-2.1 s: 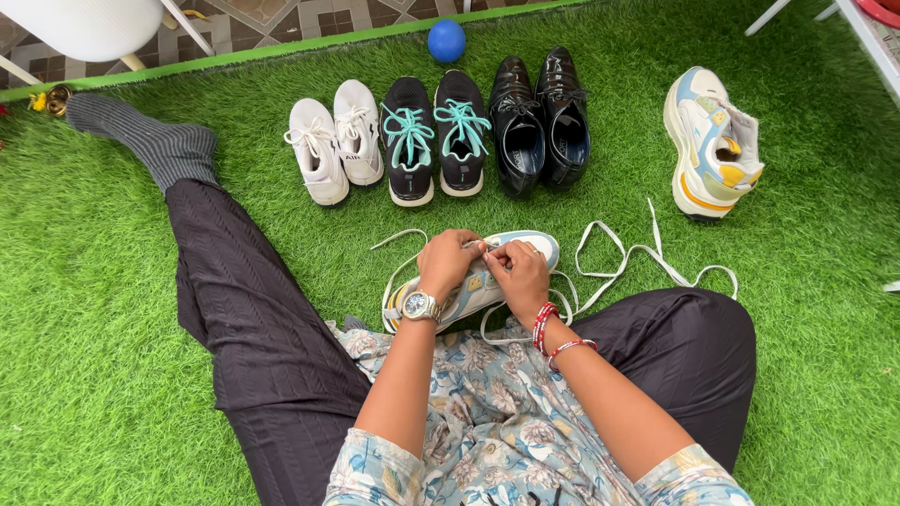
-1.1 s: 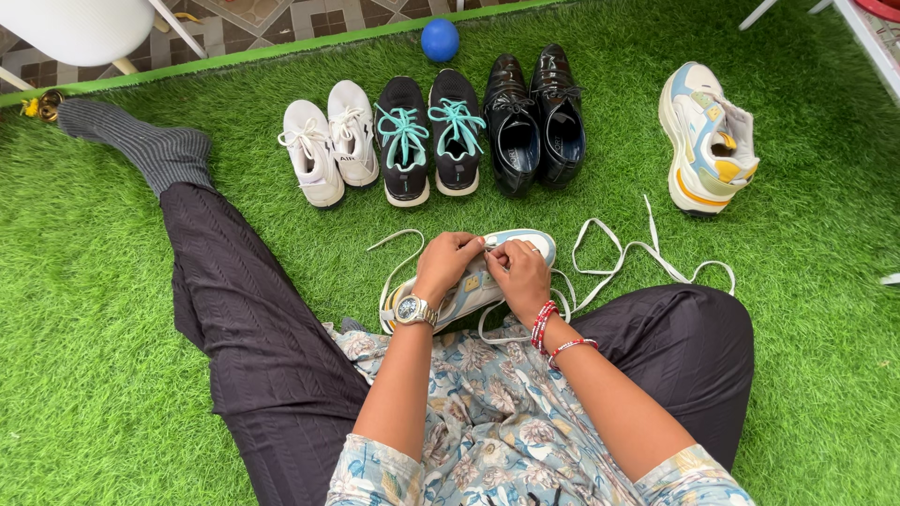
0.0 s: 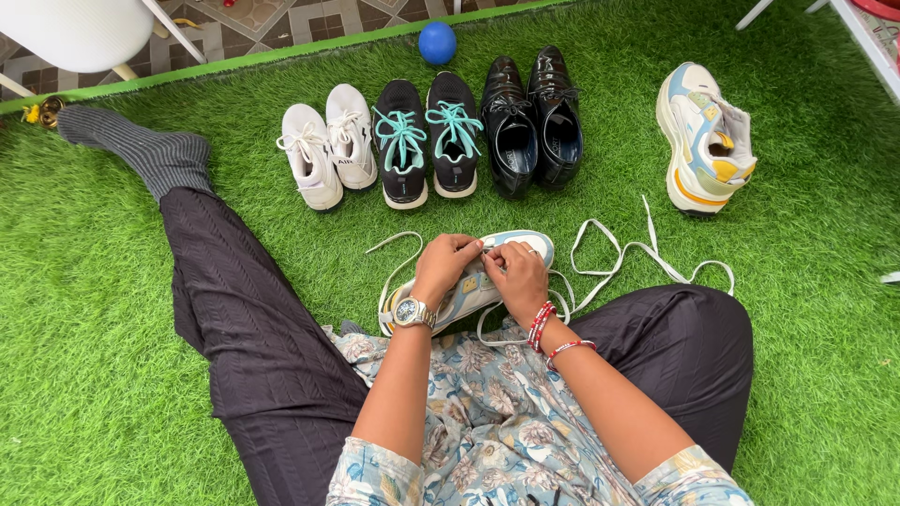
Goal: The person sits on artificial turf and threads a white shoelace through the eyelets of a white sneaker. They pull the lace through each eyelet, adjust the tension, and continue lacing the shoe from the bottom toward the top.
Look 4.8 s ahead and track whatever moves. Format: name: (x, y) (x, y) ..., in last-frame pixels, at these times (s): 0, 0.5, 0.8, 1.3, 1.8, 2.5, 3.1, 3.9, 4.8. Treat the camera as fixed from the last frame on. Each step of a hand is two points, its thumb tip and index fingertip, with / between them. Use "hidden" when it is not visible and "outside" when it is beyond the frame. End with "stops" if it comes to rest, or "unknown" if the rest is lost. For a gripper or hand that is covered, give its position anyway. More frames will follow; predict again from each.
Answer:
white shoelace: (482, 250) (481, 249) (482, 247) (480, 249) (480, 248) (481, 247) (478, 248) (479, 249) (440, 231)
left hand: (480, 243)/(476, 245) (479, 243)/(475, 245) (480, 242)/(475, 244) (479, 251)/(474, 243) (475, 240)/(471, 242) (476, 244)/(477, 241) (473, 243)/(474, 242) (470, 247)/(473, 248) (396, 206)/(401, 206)
right hand: (484, 259)/(493, 262) (482, 258)/(492, 262) (483, 257)/(491, 261) (483, 257)/(492, 262) (481, 257)/(488, 261) (481, 256)/(489, 256) (481, 257)/(490, 255) (482, 256)/(488, 244) (483, 263)/(488, 248)

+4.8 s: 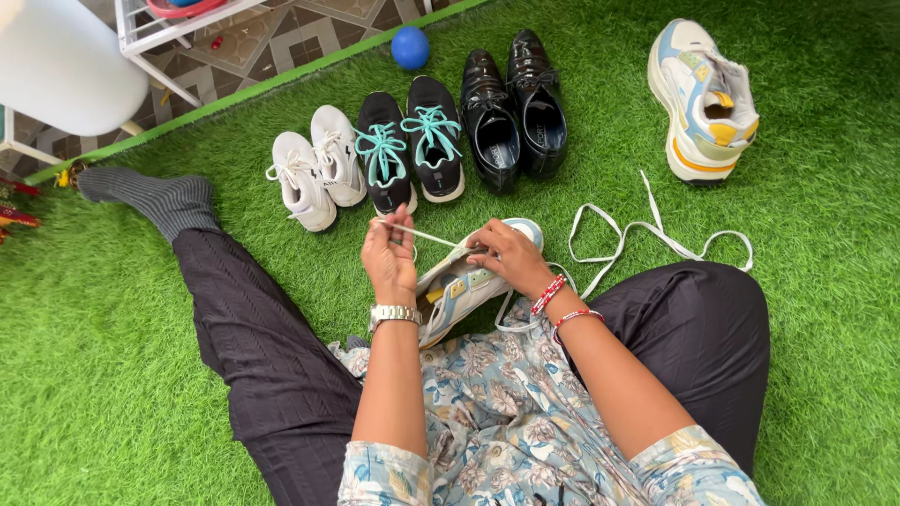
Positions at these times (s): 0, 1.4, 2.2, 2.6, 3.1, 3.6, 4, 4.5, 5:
white shoelace: (425, 236) (441, 237) (428, 231) (419, 247) (450, 237) (429, 231) (450, 248) (448, 244) (455, 238)
left hand: (377, 219)/(382, 218) (415, 224)/(429, 228) (408, 219)/(413, 222) (408, 221)/(418, 226) (452, 245)/(441, 243) (406, 224)/(418, 227) (461, 257)/(452, 261) (451, 243)/(444, 243) (459, 239)/(456, 235)
right hand: (468, 262)/(471, 247) (472, 244)/(479, 245) (464, 255)/(467, 252) (466, 252)/(466, 251) (465, 252)/(470, 249) (466, 250)/(471, 248) (467, 251)/(470, 249) (464, 249)/(466, 248) (469, 235)/(467, 238)

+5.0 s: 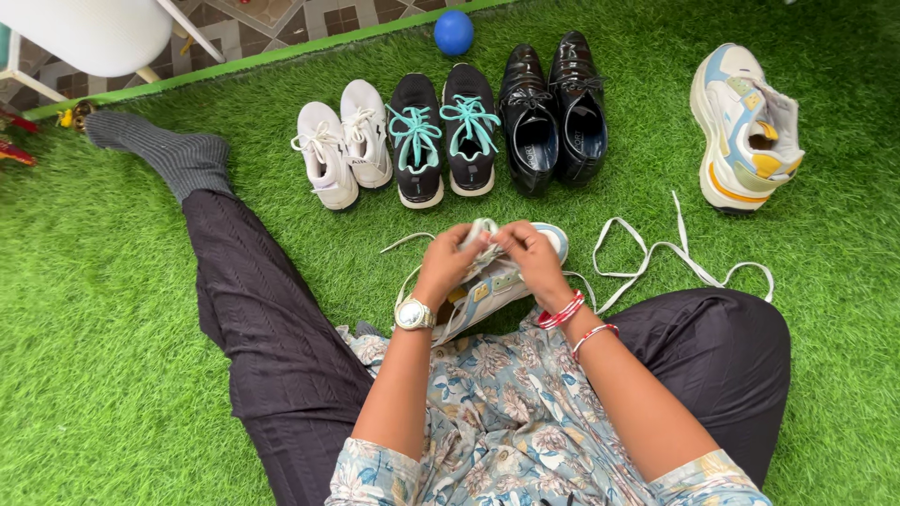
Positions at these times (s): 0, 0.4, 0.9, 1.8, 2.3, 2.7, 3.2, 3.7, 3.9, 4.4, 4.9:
white shoelace: (484, 236) (513, 232) (474, 231) (485, 226) (482, 207) (494, 212) (504, 215) (510, 235) (509, 233) (508, 241) (499, 251)
left hand: (489, 238)/(483, 233) (505, 261)/(500, 251) (477, 238)/(478, 244) (476, 221)/(475, 225) (462, 200)/(476, 199) (482, 211)/(496, 204) (495, 224)/(508, 209) (505, 284)/(503, 271) (501, 283)/(502, 271) (499, 291)/(503, 269) (492, 305)/(497, 276)
right hand: (499, 235)/(495, 238) (535, 200)/(527, 207) (504, 236)/(497, 241) (498, 242)/(496, 244) (503, 237)/(490, 242) (490, 259)/(481, 262) (495, 263)/(491, 256) (512, 248)/(510, 241) (508, 247)/(511, 251) (505, 257)/(505, 251) (498, 272)/(500, 268)

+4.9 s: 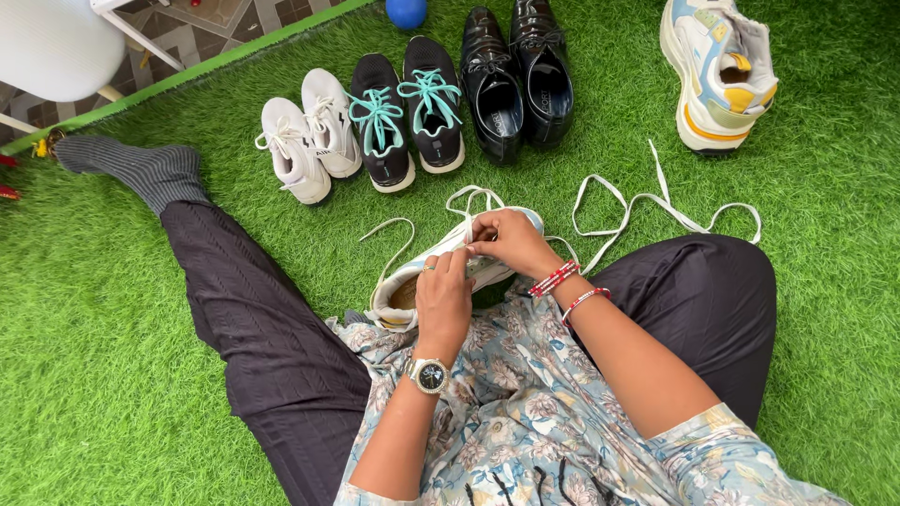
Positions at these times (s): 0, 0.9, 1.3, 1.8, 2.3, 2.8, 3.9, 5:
white shoelace: (468, 228) (464, 232) (462, 231) (464, 228) (465, 229) (464, 229) (462, 236) (472, 251)
left hand: (467, 283)/(467, 254) (473, 282)/(457, 259) (472, 279)/(456, 254) (472, 279)/(450, 253) (472, 274)/(445, 255) (472, 275)/(446, 252) (470, 273)/(454, 255) (463, 285)/(463, 246)
right hand: (471, 249)/(473, 245) (467, 263)/(472, 252) (470, 261)/(472, 254) (468, 255)/(470, 258) (471, 251)/(478, 257) (469, 248)/(471, 254) (466, 236)/(473, 237) (481, 288)/(499, 288)

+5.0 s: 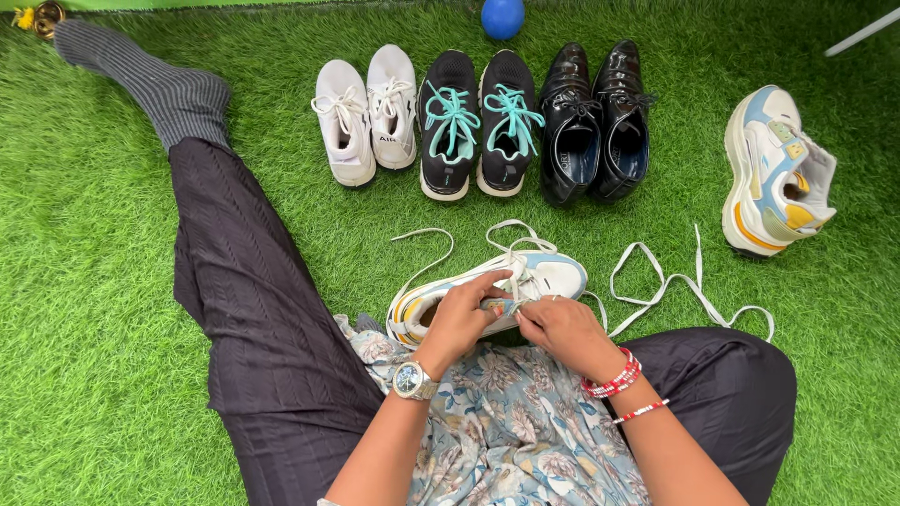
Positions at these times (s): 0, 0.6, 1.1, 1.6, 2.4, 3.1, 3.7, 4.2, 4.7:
white shoelace: (517, 281) (531, 346) (545, 326) (516, 307) (525, 335) (519, 326) (522, 350) (527, 352) (549, 352)
left hand: (499, 313)/(510, 273) (502, 306)/(510, 272) (503, 307)/(511, 276) (504, 310)/(511, 278) (504, 306)/(508, 280) (504, 311)/(509, 283) (506, 307)/(509, 283) (502, 289)/(506, 277) (480, 293)/(503, 268)
right hand: (518, 321)/(533, 326) (579, 446)/(620, 435) (602, 335)/(622, 340) (514, 330)/(527, 330) (534, 367)/(550, 383) (530, 330)/(538, 328) (525, 372)/(552, 378) (539, 400)/(556, 405) (582, 404)/(603, 404)

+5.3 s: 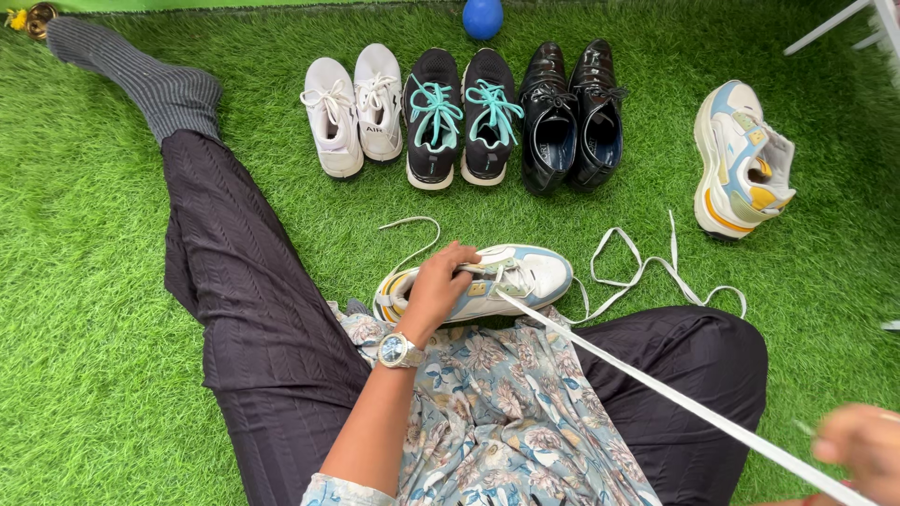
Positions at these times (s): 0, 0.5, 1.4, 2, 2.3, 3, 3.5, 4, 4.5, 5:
white shoelace: (633, 372) (611, 377) (497, 310) stops
left hand: (466, 273)/(475, 256) (470, 282)/(475, 272) (476, 271)/(471, 267) (470, 252)/(465, 255) (471, 254)/(465, 258) stops
right hand: (844, 481)/(813, 464) (849, 378)/(840, 373) (508, 296)/(510, 293) (489, 277)/(495, 276) (483, 273)/(491, 275) (474, 277)/(485, 276) stops

